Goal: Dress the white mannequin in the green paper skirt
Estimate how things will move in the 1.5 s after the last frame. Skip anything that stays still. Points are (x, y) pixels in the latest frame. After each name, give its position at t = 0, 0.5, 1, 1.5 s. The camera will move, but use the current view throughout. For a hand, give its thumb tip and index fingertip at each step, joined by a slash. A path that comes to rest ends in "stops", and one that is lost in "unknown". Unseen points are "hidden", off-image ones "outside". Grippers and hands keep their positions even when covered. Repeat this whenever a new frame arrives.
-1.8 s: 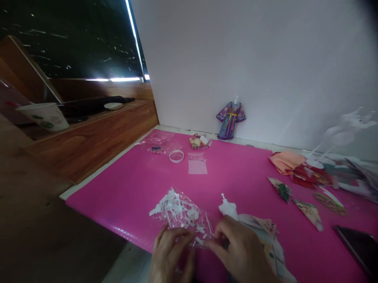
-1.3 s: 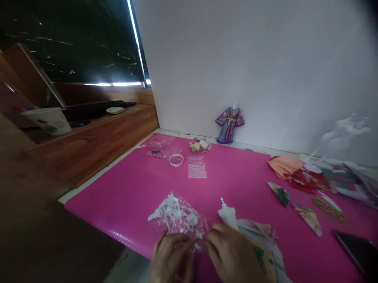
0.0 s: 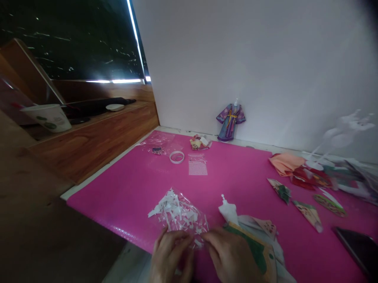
left hand: (187, 248)/(193, 239) (188, 252)/(196, 243) (193, 254)/(201, 248) (193, 255)/(203, 245)
right hand: (212, 241)/(200, 242) (216, 250)/(206, 247) (217, 259)/(207, 254) (216, 257)/(206, 253)

